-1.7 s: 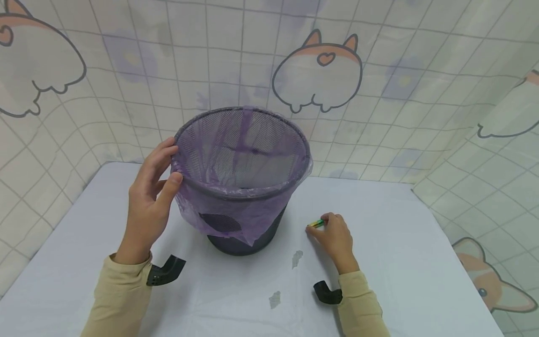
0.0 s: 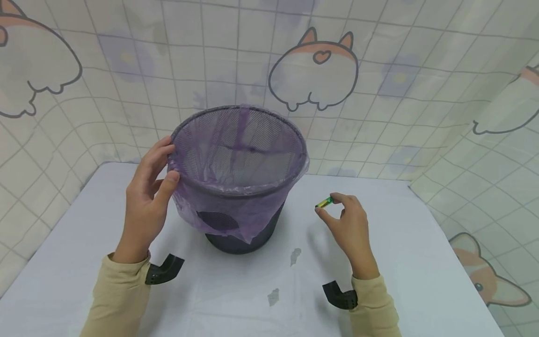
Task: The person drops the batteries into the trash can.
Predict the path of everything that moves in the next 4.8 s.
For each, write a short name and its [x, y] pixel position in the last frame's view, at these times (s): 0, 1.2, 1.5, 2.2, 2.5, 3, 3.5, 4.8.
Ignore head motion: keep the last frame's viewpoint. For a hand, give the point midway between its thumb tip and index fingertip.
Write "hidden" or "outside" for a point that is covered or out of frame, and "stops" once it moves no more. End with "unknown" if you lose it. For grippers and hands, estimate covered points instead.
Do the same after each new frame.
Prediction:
green and yellow battery: [324, 202] [327, 197] [329, 196] [331, 193] [330, 191] [325, 184] [322, 178] [312, 167]
right hand: [321, 202] [325, 196] [326, 195] [328, 194] [327, 190] [322, 184] [319, 179] [310, 168]

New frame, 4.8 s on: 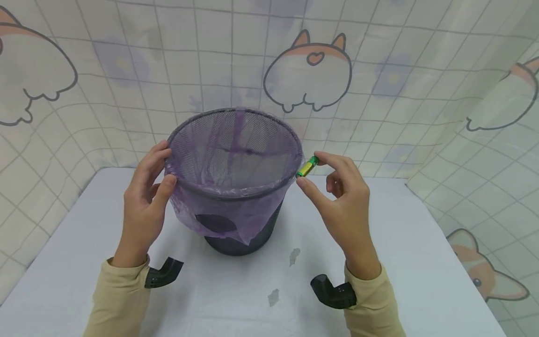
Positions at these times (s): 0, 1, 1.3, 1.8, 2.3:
green and yellow battery: [307, 168] [297, 163] [293, 163] hidden hidden
right hand: [305, 168] [295, 163] stops

